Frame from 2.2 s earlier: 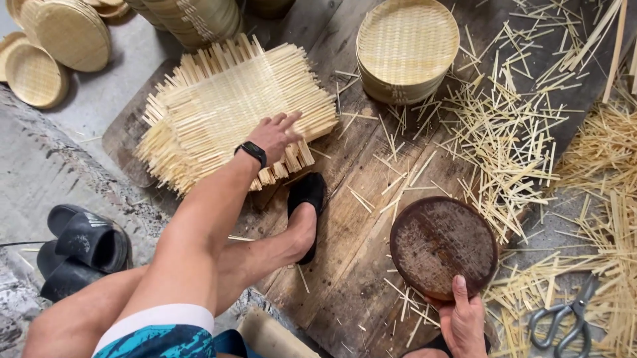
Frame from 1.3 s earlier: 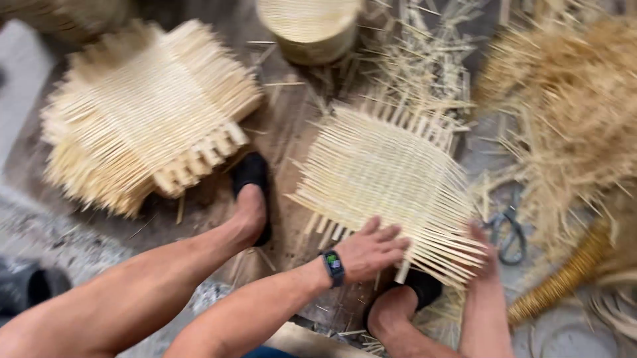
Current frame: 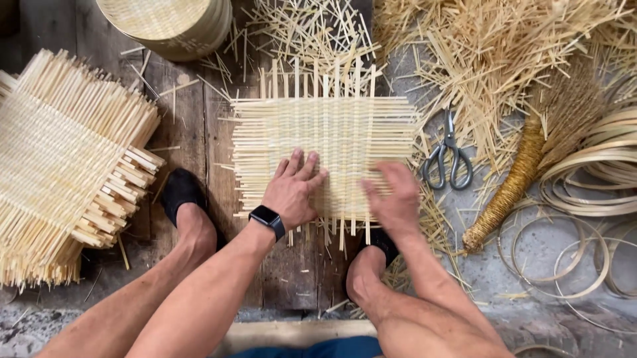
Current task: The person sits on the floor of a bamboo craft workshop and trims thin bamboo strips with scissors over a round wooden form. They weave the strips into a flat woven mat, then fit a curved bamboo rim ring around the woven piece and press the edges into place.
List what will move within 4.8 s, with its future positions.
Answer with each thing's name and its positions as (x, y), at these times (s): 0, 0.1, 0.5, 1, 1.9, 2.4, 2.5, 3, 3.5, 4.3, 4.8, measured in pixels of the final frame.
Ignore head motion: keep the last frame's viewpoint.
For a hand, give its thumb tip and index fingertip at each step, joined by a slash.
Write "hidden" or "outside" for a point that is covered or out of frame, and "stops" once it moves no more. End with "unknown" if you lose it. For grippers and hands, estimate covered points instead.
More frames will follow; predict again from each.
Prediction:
bamboo rim ring: (561, 257) (561, 257) (551, 243) (560, 249) (361, 148) (352, 325) (365, 344) (340, 179) (307, 198) (317, 173) (317, 165)
left hand: (305, 202)/(329, 168) (317, 216)/(327, 170) (313, 214)/(325, 168) (314, 220)/(325, 170) (283, 113)/(302, 116) (366, 89)/(379, 165) (356, 104)/(355, 171) (277, 101)/(307, 118) (277, 109)/(275, 131) (278, 158)/(271, 152) (286, 165)/(280, 156)
right hand: (369, 180)/(384, 163) (445, 189)/(461, 184) (490, 248)/(503, 254) (519, 264)/(526, 266) (465, 154)/(482, 125) (367, 172)/(355, 167) (357, 168)/(361, 160) (459, 98)/(443, 91) (417, 123)/(395, 138) (377, 151)/(382, 142) (385, 146)/(391, 141)

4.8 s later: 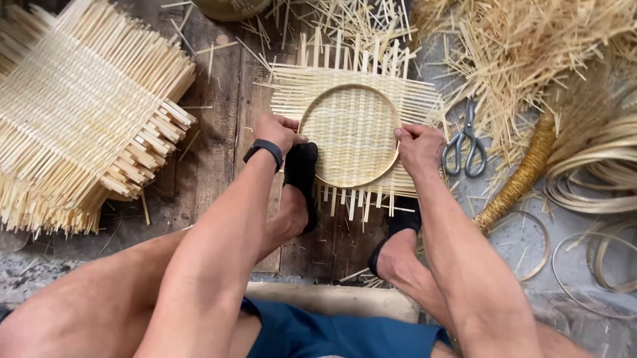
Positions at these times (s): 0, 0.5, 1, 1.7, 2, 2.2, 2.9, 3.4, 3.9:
round dark wooden form: hidden hidden hidden hidden hidden (353, 94) (352, 127) (353, 134) (354, 137)
woven bamboo mat: (350, 132) (350, 132) (359, 96) (357, 130) (382, 80) (432, 83) (417, 75) (407, 88) (405, 92)
bamboo rim ring: (349, 135) (350, 145) (358, 130) (347, 161) (349, 102) (363, 101) (351, 130) (352, 136) (353, 139)
gray metal scissors: (466, 144) (466, 144) (466, 144) (466, 144) (466, 144) (466, 144) (449, 170) (408, 160) (414, 147)
left hand: (304, 141)/(299, 132) (305, 126)/(298, 133) (350, 82)/(350, 79) (339, 100)/(336, 114) (357, 80)/(341, 75) (352, 136)/(353, 127) (358, 176)/(368, 110) (370, 158)/(354, 108) (369, 160)/(357, 108)
right hand: (399, 135)/(404, 132) (397, 140)/(401, 137) (316, 179)/(323, 139) (366, 104)/(362, 119) (487, 110)/(488, 107) (470, 162)/(471, 160) (424, 196)/(434, 194) (396, 184)/(412, 184) (411, 162)/(424, 166)

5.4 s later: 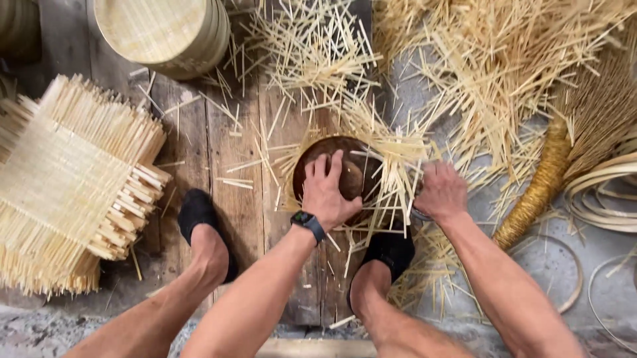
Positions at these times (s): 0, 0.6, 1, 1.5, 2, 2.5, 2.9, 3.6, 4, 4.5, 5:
round dark wooden form: (338, 181) (335, 183) (333, 184) (334, 184) (332, 178) (333, 181) (328, 185) (334, 182) (329, 183) (329, 190) (333, 192)
woven bamboo mat: (341, 169) (334, 171) (334, 173) (334, 170) (328, 168) (331, 172) (326, 176) (332, 177) hidden hidden hidden
gray metal scissors: (418, 189) (395, 163) (398, 166) (385, 155) (392, 164) (391, 159) (393, 166) (394, 166) (380, 157) (401, 172) (473, 170)
left hand: (358, 197)/(339, 148) (341, 209)/(344, 150) (346, 187)/(308, 108) (344, 181)/(303, 114) (338, 206)/(323, 153) (324, 215)/(338, 159) (353, 201)/(303, 156) (343, 205)/(315, 152) (327, 217)/(331, 156) (328, 218)/(341, 167) (309, 141)/(301, 151)
right hand: (428, 186)/(429, 173) (424, 172)/(433, 164) (430, 177)/(432, 178) (424, 157)/(422, 156) (418, 175)/(426, 178) (416, 170)/(427, 167) (417, 181)/(423, 169) (409, 170)/(419, 164) (412, 172)/(425, 175) (421, 172)/(426, 175) (434, 187)/(454, 177)

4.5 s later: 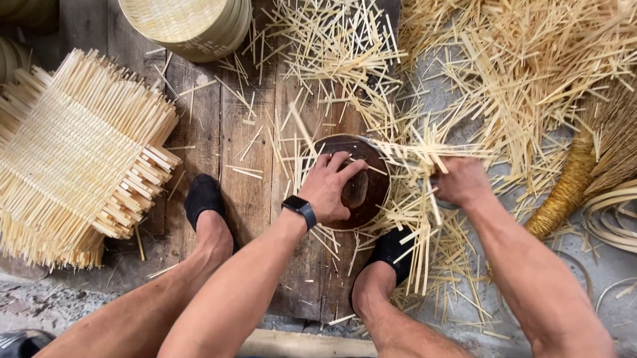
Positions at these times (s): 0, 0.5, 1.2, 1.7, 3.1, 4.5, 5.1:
round dark wooden form: (344, 183) (348, 185) (348, 185) (352, 181) (450, 193) (435, 192) (339, 162)
woven bamboo mat: hidden hidden hidden hidden (322, 166) outside outside
bamboo rim ring: (344, 183) (348, 185) (348, 185) (352, 183) (322, 166) outside outside
gray metal scissors: (423, 171) (496, 177) (495, 166) stops
left hand: (343, 211)/(361, 161) (329, 132)/(319, 142) (310, 143)/(302, 138) (305, 174)/(301, 171) (270, 177)/(275, 172) (193, 29)/(206, 34) (290, 154)/(286, 143)
right hand: (439, 173)/(444, 177) (451, 190)/(472, 182) (400, 190)/(408, 185) (393, 192)/(392, 192) (468, 220)/(467, 179) (445, 208)/(468, 180) (380, 163)/(374, 158)

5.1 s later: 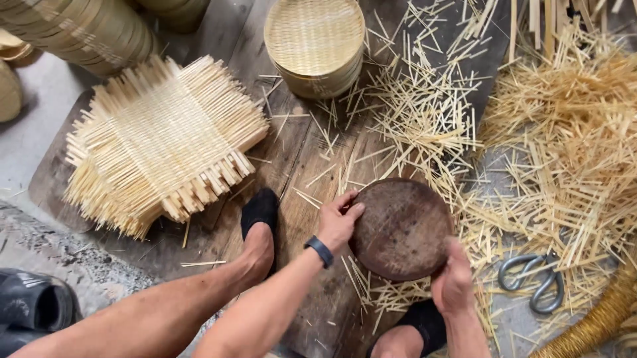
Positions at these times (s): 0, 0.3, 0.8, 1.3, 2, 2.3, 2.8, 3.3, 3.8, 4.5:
woven bamboo mat: (167, 137) (167, 137) (169, 133) (172, 127) (393, 215) (401, 226) (410, 220) (411, 225) (407, 218) (419, 231)
left hand: (360, 207)/(355, 194) (231, 166)/(239, 137) (220, 163)/(223, 159) (236, 157)/(240, 154) (397, 309)/(416, 306) (362, 235)/(351, 202) (369, 234)/(358, 206) (372, 241)/(361, 207) (378, 272)/(405, 243) (492, 288)/(523, 268)
right hand: (444, 246)/(432, 238) (437, 255)/(424, 258) (439, 261)/(425, 267) (439, 265)/(425, 269) (461, 267)/(450, 262) (460, 271)/(454, 269) (417, 266)/(446, 252) (420, 270)/(450, 254) (529, 325)/(548, 327) outside

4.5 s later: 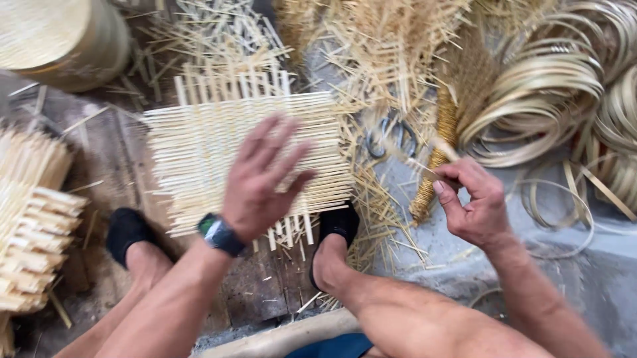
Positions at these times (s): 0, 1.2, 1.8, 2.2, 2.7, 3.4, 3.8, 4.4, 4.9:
woven bamboo mat: (249, 159) (249, 159) (249, 159) (249, 159) (249, 159) (249, 159) (250, 158) (251, 176) (252, 175)
bamboo rim ring: (418, 164) (257, 129) (246, 157) (253, 164) (255, 168) (260, 172) (258, 166) (259, 178) (257, 178)
left hand: (313, 173)/(314, 140) (144, 135)/(168, 138) (166, 144)/(168, 143) (200, 173)/(193, 164) (205, 179)/(198, 172) (208, 179)/(204, 173) (239, 125)/(234, 104) (237, 117)/(240, 126) (243, 127)/(234, 128)
right hand: (436, 184)/(438, 175) (360, 101)/(347, 139) (301, 151)/(307, 140) (298, 151)/(302, 143) (301, 157)/(304, 149) (304, 159)/(311, 151) (242, 224)/(230, 179) (253, 120)/(250, 114) (264, 126)/(260, 128)

